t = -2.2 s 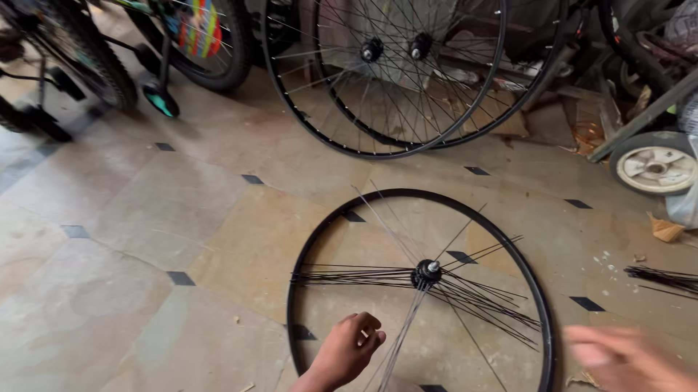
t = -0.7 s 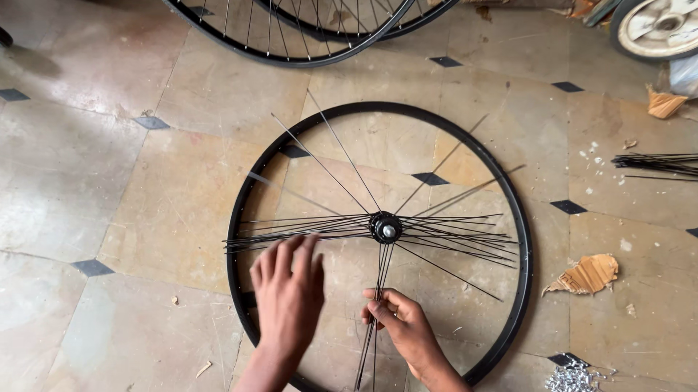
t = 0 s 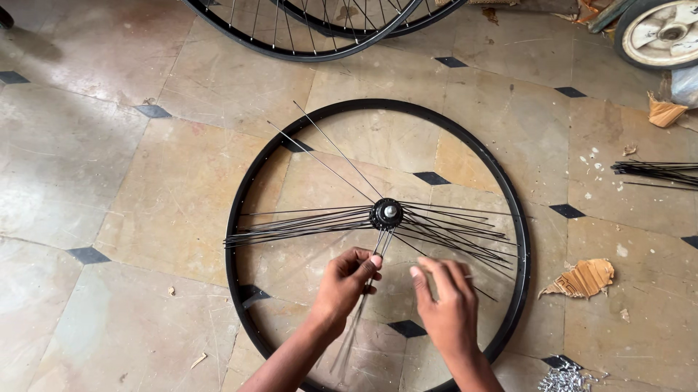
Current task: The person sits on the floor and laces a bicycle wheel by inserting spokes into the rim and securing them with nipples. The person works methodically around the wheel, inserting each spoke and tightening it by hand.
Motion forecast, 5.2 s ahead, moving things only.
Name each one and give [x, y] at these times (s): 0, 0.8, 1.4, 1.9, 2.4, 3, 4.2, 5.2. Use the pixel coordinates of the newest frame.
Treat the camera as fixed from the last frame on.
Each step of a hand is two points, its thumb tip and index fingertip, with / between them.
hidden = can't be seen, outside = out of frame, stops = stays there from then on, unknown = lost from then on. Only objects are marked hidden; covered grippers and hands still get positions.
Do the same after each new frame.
black wheel hub with spokes: [386, 213] [383, 221] [381, 232] [382, 225] [379, 221] [379, 238] [380, 250] [388, 247]
left hand: [379, 260]/[379, 265] [375, 262]/[376, 262] [380, 288]/[375, 273] [384, 288]/[374, 267] [357, 265]/[372, 279] outside/[416, 373] outside [442, 382]/[403, 367]
right hand: [413, 272]/[421, 262] [400, 248]/[407, 228] [382, 253]/[384, 238] [379, 254]/[391, 227] [423, 285]/[422, 276] [409, 328]/[407, 312] outside outside

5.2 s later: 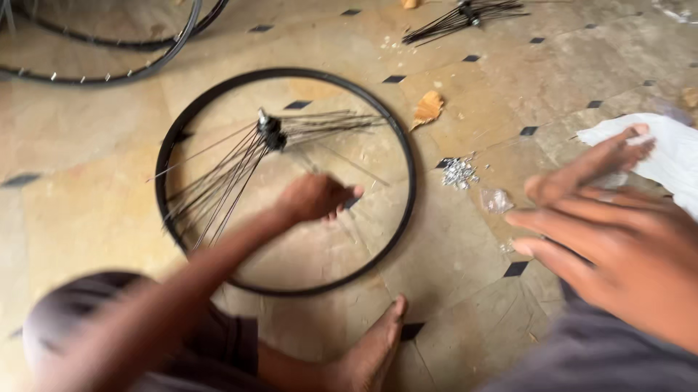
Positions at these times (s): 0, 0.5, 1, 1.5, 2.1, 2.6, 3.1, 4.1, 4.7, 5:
black bicycle rim: [286, 182] [286, 182] [286, 182] [286, 182] [281, 214] [284, 213] [274, 210] [272, 213] [278, 216] [273, 213]
black wheel hub with spokes: [270, 133] [269, 145] [284, 165] [295, 169] [303, 181] [301, 177] [302, 177] [291, 169] [298, 177] [295, 174]
left hand: [360, 190]/[339, 210] [363, 226]/[359, 239] [373, 235]/[369, 249] [370, 234]/[370, 249] [369, 237]/[369, 255] [368, 237]/[372, 244] [370, 240]/[370, 253] [359, 231]/[360, 248] [364, 242]/[361, 260] [363, 238]/[357, 259]
right hand: [528, 253]/[524, 219] [438, 188]/[449, 176] [430, 233]/[431, 236] [431, 260]/[429, 257] [455, 296]/[450, 294] [435, 299]/[444, 283] [415, 311]/[393, 285] [440, 245]/[439, 238] [436, 261]/[432, 255] [436, 257]/[433, 250]

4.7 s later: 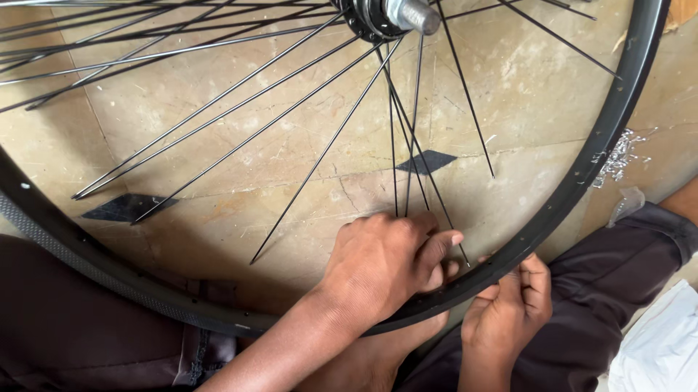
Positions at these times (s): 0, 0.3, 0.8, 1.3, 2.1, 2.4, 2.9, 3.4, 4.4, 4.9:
black bicycle rim: [311, 103] [302, 89] [297, 78] [306, 93] [312, 100] [318, 106] [314, 104] [310, 101] [295, 99] [290, 53]
black wheel hub with spokes: [376, 11] outside outside outside [397, 9] [394, 17] [395, 0] outside outside outside
left hand: [455, 238]/[429, 250] [458, 233]/[425, 246] [454, 227]/[430, 232] [446, 219]/[421, 228] [449, 224]/[420, 237] [450, 224]/[427, 231] [442, 210]/[422, 219] [444, 215]/[424, 225] [482, 229]/[456, 248] [440, 233]/[455, 223]
right hand: [510, 258]/[510, 249] [513, 253]/[516, 244] [518, 252]/[521, 242] [472, 303]/[469, 262] [488, 285]/[491, 272] [482, 270]/[487, 256] [469, 258]/[473, 247] [470, 253]/[476, 243] [483, 254]/[488, 240] [449, 261]/[488, 241]

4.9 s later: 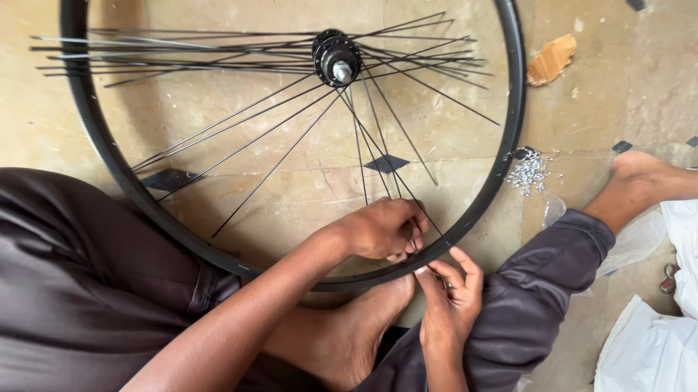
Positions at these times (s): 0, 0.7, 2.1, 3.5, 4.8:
black bicycle rim: [292, 100] [310, 81] [318, 83] [313, 84] [309, 83]
black wheel hub with spokes: [336, 59] [335, 53] [302, 43] [303, 45] [297, 46]
left hand: [409, 239]/[421, 232] [413, 223]/[419, 231] [394, 247]/[401, 227] [396, 243]/[400, 230] [371, 255]/[357, 250]
right hand: [421, 270]/[451, 250] [413, 259]/[465, 229] [393, 258]/[398, 255] [390, 260]/[398, 252] [530, 174]/[538, 167]

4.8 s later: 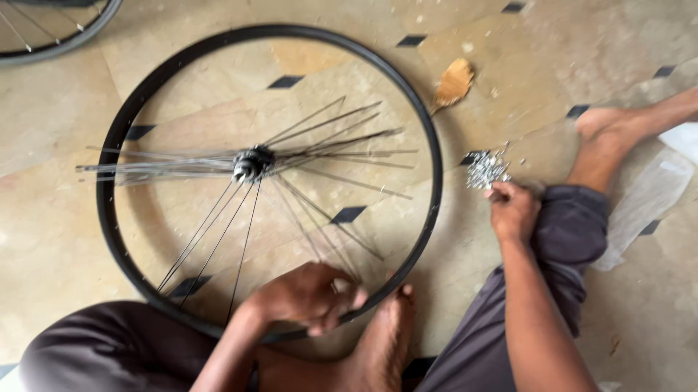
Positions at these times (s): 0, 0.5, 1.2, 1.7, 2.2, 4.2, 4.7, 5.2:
black bicycle rim: [269, 183] [270, 179] [277, 178] [280, 176] [278, 175] hidden hidden [275, 164]
black wheel hub with spokes: [252, 164] [257, 160] [275, 156] [284, 149] [285, 148] hidden hidden [289, 138]
left hand: [360, 292]/[355, 293] [390, 258]/[387, 270] [397, 252]/[402, 255] [396, 264]/[399, 264] [396, 263]/[399, 265] unknown
right hand: [483, 176]/[487, 167] [485, 175]/[491, 173] [422, 276]/[452, 240] [420, 286]/[458, 246] [415, 281]/[451, 241] unknown

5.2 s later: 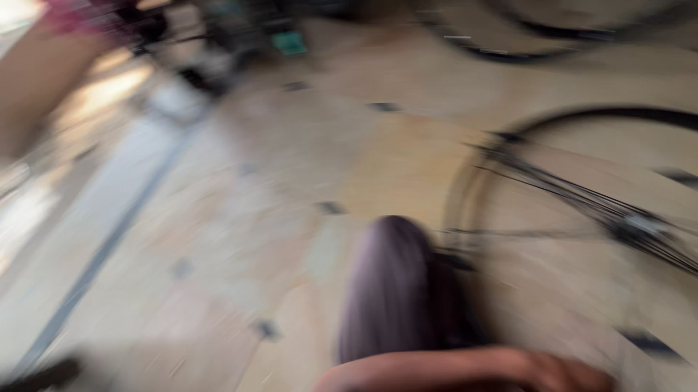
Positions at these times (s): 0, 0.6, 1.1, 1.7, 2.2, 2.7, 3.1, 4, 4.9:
black bicycle rim: [600, 240] [639, 273] [638, 269] [639, 269] [639, 270] [638, 272] [634, 271] [625, 276] [625, 276]
black wheel hub with spokes: [636, 230] [624, 236] [640, 235] [640, 234] [643, 234] [641, 235] [638, 235] [645, 246] [622, 228]
left hand: outside [589, 380]/[594, 376] outside/[603, 381] outside/[604, 380] outside/[605, 383] outside/[607, 383] outside/[594, 379] [661, 319]/[653, 290] [678, 345]/[684, 352]
right hand: [553, 372]/[571, 360] outside outside outside outside outside outside outside outside

